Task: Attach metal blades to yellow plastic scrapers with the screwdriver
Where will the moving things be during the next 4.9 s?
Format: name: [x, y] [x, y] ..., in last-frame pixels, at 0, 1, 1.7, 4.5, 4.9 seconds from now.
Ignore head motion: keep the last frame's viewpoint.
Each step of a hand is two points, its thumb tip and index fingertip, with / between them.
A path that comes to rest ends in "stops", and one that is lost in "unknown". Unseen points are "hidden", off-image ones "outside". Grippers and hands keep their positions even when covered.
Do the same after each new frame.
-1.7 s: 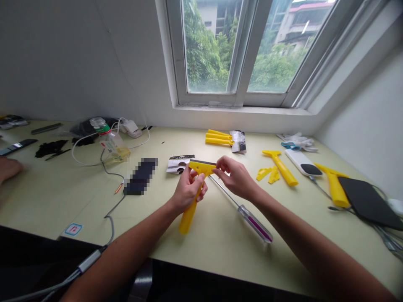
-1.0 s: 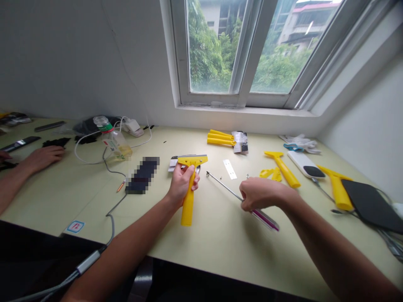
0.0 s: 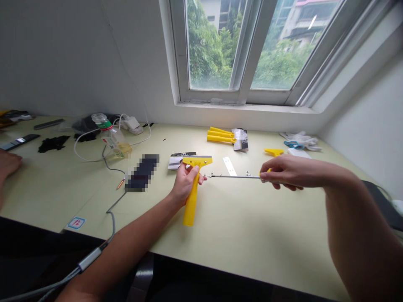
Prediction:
screwdriver with clear purple handle: [259, 177] [260, 178] [262, 178] hidden [266, 170]
left hand: [202, 166]/[197, 163] [208, 170]/[203, 166] stops

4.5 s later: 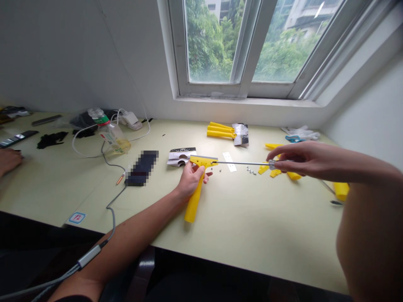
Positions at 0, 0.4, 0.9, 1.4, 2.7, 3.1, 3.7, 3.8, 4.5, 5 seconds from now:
yellow plastic scraper: [196, 187] [196, 188] [197, 188] [197, 190] [194, 188] [190, 187] [188, 185] stops
screwdriver with clear purple handle: hidden [266, 165] [269, 169] [272, 169] hidden [263, 172] [247, 153] [248, 147] stops
left hand: [208, 166]/[203, 162] [209, 166]/[203, 162] [209, 167]/[204, 162] [209, 167]/[205, 162] [206, 166]/[202, 160] [202, 164]/[198, 158] [196, 160]/[193, 156] stops

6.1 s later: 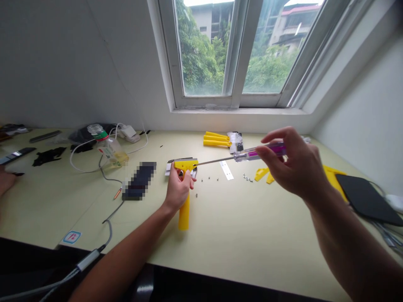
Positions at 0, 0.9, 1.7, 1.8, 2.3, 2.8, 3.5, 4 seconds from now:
yellow plastic scraper: [185, 194] [184, 192] [181, 192] [179, 186] [178, 183] [189, 191] [192, 195] [194, 195]
screwdriver with clear purple handle: [239, 156] [240, 152] [254, 144] [256, 142] [219, 218] stops
left hand: [191, 168]/[186, 166] [189, 167]/[185, 165] [187, 166]/[183, 164] [183, 163]/[179, 161] [176, 161]/[178, 156] [194, 169]/[185, 163] [201, 174]/[191, 167] [203, 176]/[193, 167]

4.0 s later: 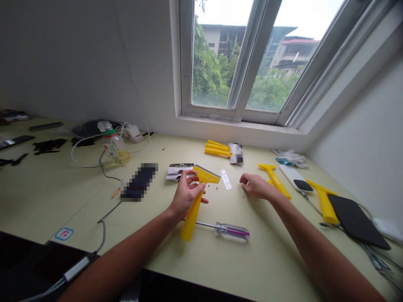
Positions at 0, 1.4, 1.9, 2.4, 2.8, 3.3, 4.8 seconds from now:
yellow plastic scraper: [195, 202] [194, 203] [195, 195] [193, 188] [195, 190] [193, 189] [198, 200]
left hand: [206, 184]/[196, 174] [207, 187]/[194, 167] [203, 191]/[214, 181] [200, 186]/[210, 175] [202, 186]/[212, 175] [202, 183]/[208, 172] [204, 184]/[207, 171]
right hand: [244, 186]/[241, 185] [213, 181]/[211, 172] [212, 180]/[209, 181] [263, 188]/[257, 190] [252, 193]/[251, 197] [253, 192]/[250, 190] [219, 176]/[218, 176]

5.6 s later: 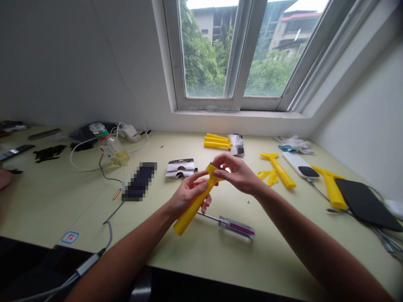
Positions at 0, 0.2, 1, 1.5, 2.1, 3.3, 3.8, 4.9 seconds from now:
yellow plastic scraper: [198, 199] [199, 202] [196, 201] [186, 188] [190, 193] [188, 190] [189, 191] [193, 192]
screwdriver with clear purple handle: [220, 221] [220, 221] [220, 221] [232, 220] [257, 175] [249, 173] [251, 165] [252, 172]
left hand: [207, 184]/[212, 172] [212, 192]/[214, 175] [209, 186]/[210, 172] [194, 172]/[193, 161] [202, 176]/[200, 166] [199, 174]/[195, 165] stops
right hand: [214, 174]/[215, 168] [215, 176]/[214, 173] [222, 171]/[216, 162] [258, 230]/[247, 220] [284, 171]/[282, 174] [280, 174]/[283, 165] [280, 168]/[281, 158] [280, 168]/[281, 164]

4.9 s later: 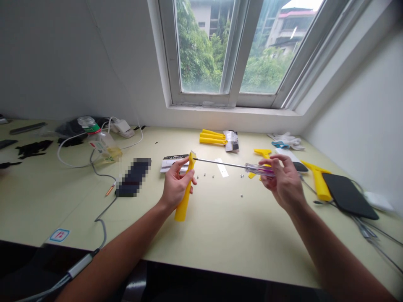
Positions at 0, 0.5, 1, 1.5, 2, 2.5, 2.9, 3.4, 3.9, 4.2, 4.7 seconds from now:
yellow plastic scraper: [186, 187] [186, 187] [187, 188] [185, 187] [183, 187] [164, 170] [169, 171] [159, 165] [157, 158] [169, 161] [181, 169]
screwdriver with clear purple handle: [245, 167] [246, 165] [248, 169] [244, 169] [241, 164] [238, 200] [222, 216] stops
black and white cardboard sleeve: [173, 161] [173, 161] [173, 161] [173, 161] [173, 161] [173, 161] [173, 161] [175, 164] [181, 185] [186, 184] [188, 181]
left hand: [196, 170]/[190, 158] [196, 170]/[192, 161] [197, 171]/[192, 162] [196, 170]/[191, 160] [194, 169]/[189, 159] [166, 155]/[162, 145] [170, 156]/[158, 150] [155, 152]/[151, 150] [150, 148]/[139, 147] [173, 153]/[161, 146] [178, 154]/[180, 153]
right hand: [271, 162]/[273, 159] [271, 165]/[272, 158] [272, 166]/[274, 155] [268, 165]/[271, 162] [264, 172]/[266, 159] [259, 204]/[259, 196] [235, 211]/[232, 205] [181, 165]/[178, 154] [210, 191]/[201, 166] [206, 193]/[197, 169] [208, 191]/[198, 172]

